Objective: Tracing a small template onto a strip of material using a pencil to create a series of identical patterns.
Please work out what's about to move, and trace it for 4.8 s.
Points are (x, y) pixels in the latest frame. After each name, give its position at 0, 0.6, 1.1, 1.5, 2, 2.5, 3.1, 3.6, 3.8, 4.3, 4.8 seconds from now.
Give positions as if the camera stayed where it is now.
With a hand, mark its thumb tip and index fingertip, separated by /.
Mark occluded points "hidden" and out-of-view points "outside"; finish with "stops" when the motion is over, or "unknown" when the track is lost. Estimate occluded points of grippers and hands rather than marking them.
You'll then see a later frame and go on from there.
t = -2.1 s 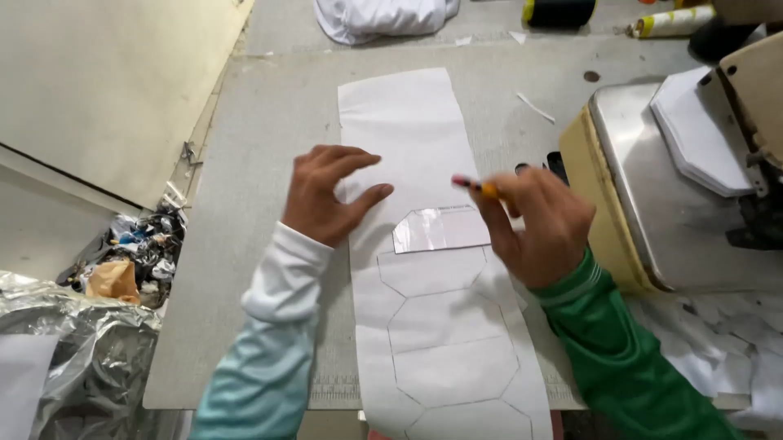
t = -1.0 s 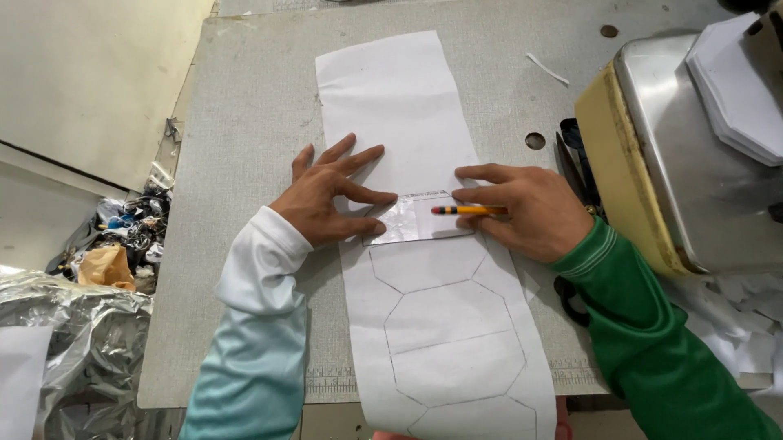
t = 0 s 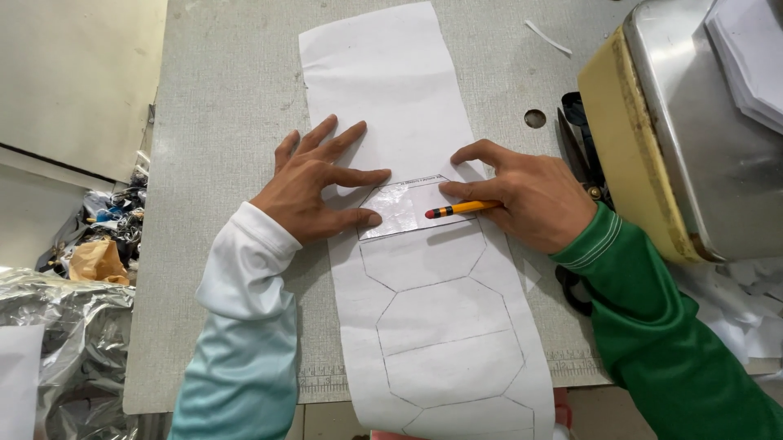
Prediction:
left hand: (385, 221)/(388, 174) (385, 224)/(387, 176) (380, 227)/(389, 178) (375, 228)/(386, 177) (374, 233)/(388, 177) (372, 236)/(387, 176) (374, 235)/(386, 177) (373, 236)/(387, 177) (372, 236)/(387, 177) (372, 235)/(386, 176) (370, 227)/(404, 215)

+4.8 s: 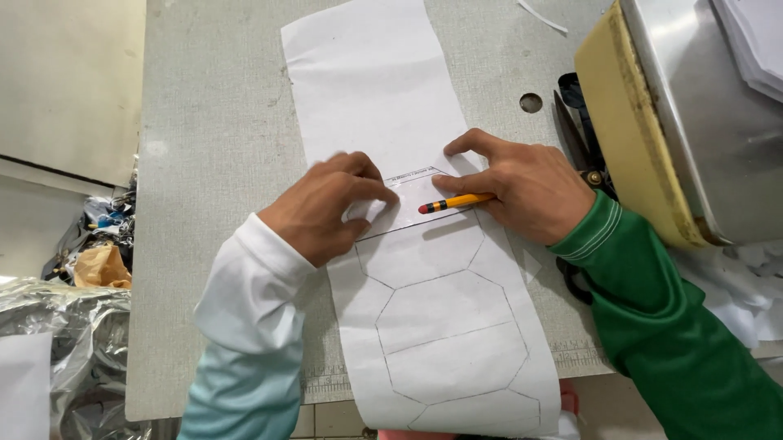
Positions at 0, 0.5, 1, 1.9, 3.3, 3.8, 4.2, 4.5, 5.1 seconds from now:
yellow pencil with red eraser: (464, 200) (465, 200) (463, 200) (550, 192) (524, 249) (529, 264) (551, 289) (529, 193) (525, 172)
left hand: (363, 223)/(397, 209) (378, 203)/(419, 200) (427, 204)/(432, 194) (421, 208)/(453, 208) (413, 207)/(453, 205) (406, 209)/(454, 203) (415, 209)/(451, 205) (449, 232)/(443, 204) (459, 255)/(441, 200)
right hand: (473, 188)/(439, 186) (473, 189)/(438, 187) (464, 191)/(429, 185) (501, 168)/(497, 153) (492, 230)/(480, 209) (500, 245)/(487, 226) (515, 263)/(511, 242) (480, 178)/(478, 157) (473, 162)/(470, 161)

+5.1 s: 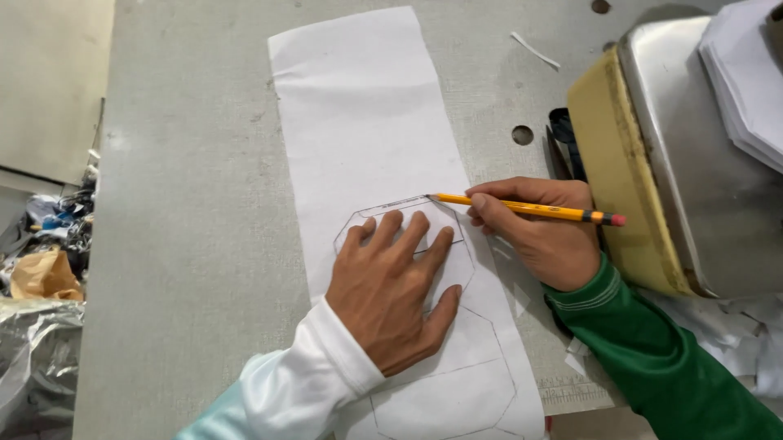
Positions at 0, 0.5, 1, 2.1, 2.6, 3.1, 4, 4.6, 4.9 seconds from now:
yellow pencil with red eraser: (526, 208) (536, 218) (550, 220) (485, 226) (466, 234) (452, 227) (385, 254) (279, 176) (334, 208)
left hand: (460, 290)/(443, 232) (457, 287)/(447, 231) (456, 285)/(445, 231) (429, 267)/(449, 222) (371, 236)/(389, 218) (360, 241)/(376, 204) (372, 249)/(389, 207) (353, 139)/(366, 127) (400, 187)/(399, 184)
right hand: (475, 195)/(471, 192) (481, 204)/(478, 202) (493, 209)/(489, 208) (454, 216)/(437, 199) (449, 231)/(429, 224) (441, 224)/(407, 208) (407, 239)/(400, 244) (397, 246)/(375, 239) (428, 248)/(385, 241)

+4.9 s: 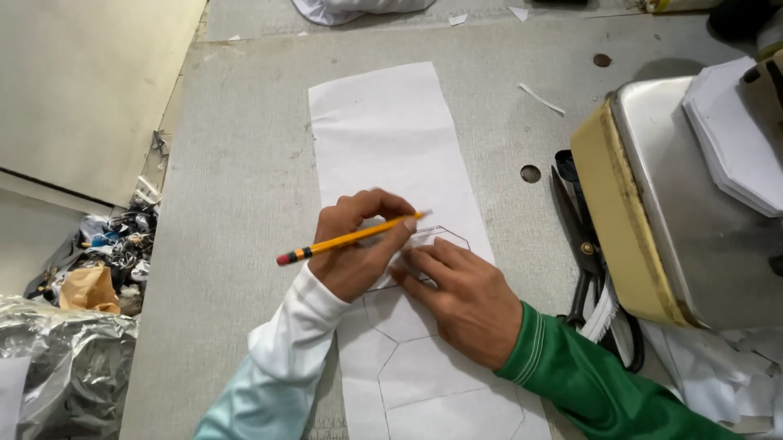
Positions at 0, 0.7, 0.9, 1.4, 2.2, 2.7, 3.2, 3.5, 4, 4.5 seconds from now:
yellow pencil with red eraser: (352, 237) (365, 229) (367, 229) (367, 228) (326, 221) (337, 216) (359, 221) (325, 218) (314, 218) (317, 222)
left hand: (411, 221)/(411, 218) (416, 221)/(420, 229) (418, 222)/(419, 230) (416, 221)/(418, 232) (373, 228)/(374, 234) (384, 216)/(387, 221) (398, 221)/(401, 239) (369, 224)/(372, 230) (358, 229)/(357, 237) (357, 232)/(354, 241)

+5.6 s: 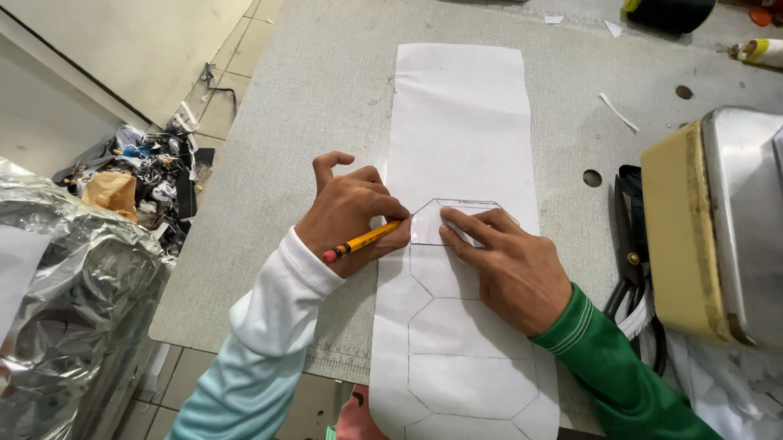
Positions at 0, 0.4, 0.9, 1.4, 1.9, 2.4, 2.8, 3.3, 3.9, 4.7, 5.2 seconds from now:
yellow pencil with red eraser: (367, 238) (365, 254) (400, 291) (405, 314) (403, 325) (360, 271) (374, 272) (378, 278) (391, 303) (436, 198) (422, 187)
small glossy white template: (465, 224) (465, 224) (465, 224) (465, 224) (465, 224) (476, 214) (502, 202) (529, 181) (494, 208) (495, 206) (493, 195)
left hand: (408, 222)/(398, 237) (405, 227)/(398, 238) (412, 240)/(408, 245) (416, 260)/(416, 263) (415, 266)/(417, 267) (390, 234)/(393, 219) (411, 264)/(415, 221) (415, 276)/(424, 228) (434, 322)/(448, 253) (463, 208)/(484, 157) (448, 181)/(461, 136)
right hand: (493, 250)/(444, 232) (490, 251)/(443, 234) (482, 248)/(442, 234) (483, 246)/(445, 231) (480, 248)/(450, 234) (486, 230)/(458, 218) (532, 196)/(500, 182) (525, 211)/(524, 182) (479, 219)/(476, 205) (507, 212)/(498, 185) (595, 208)/(564, 194)

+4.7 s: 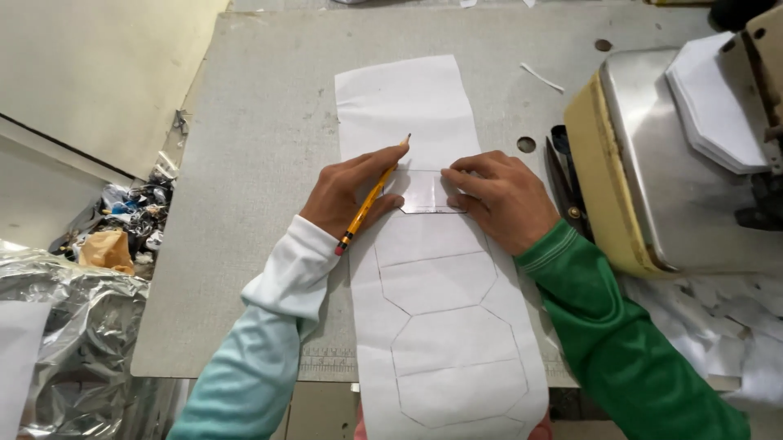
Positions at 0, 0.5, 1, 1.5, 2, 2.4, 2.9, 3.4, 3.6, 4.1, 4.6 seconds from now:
yellow pencil with red eraser: (373, 196) (359, 188) (361, 187) (371, 195) stops
small glossy white template: (436, 192) (426, 182) (425, 183) (423, 190) stops
left hand: (403, 200)/(407, 148) (383, 177)/(382, 133) (388, 174)/(383, 131) (395, 191)/(398, 147) (397, 194)/(396, 147) (396, 197)/(396, 151) (390, 199)/(395, 153) stops
right hand: (454, 195)/(439, 171) (528, 175)/(493, 167) (481, 175)/(464, 174) (450, 197)/(441, 184) (449, 198)/(441, 186) (449, 198)/(441, 185) (444, 200)/(434, 185) stops

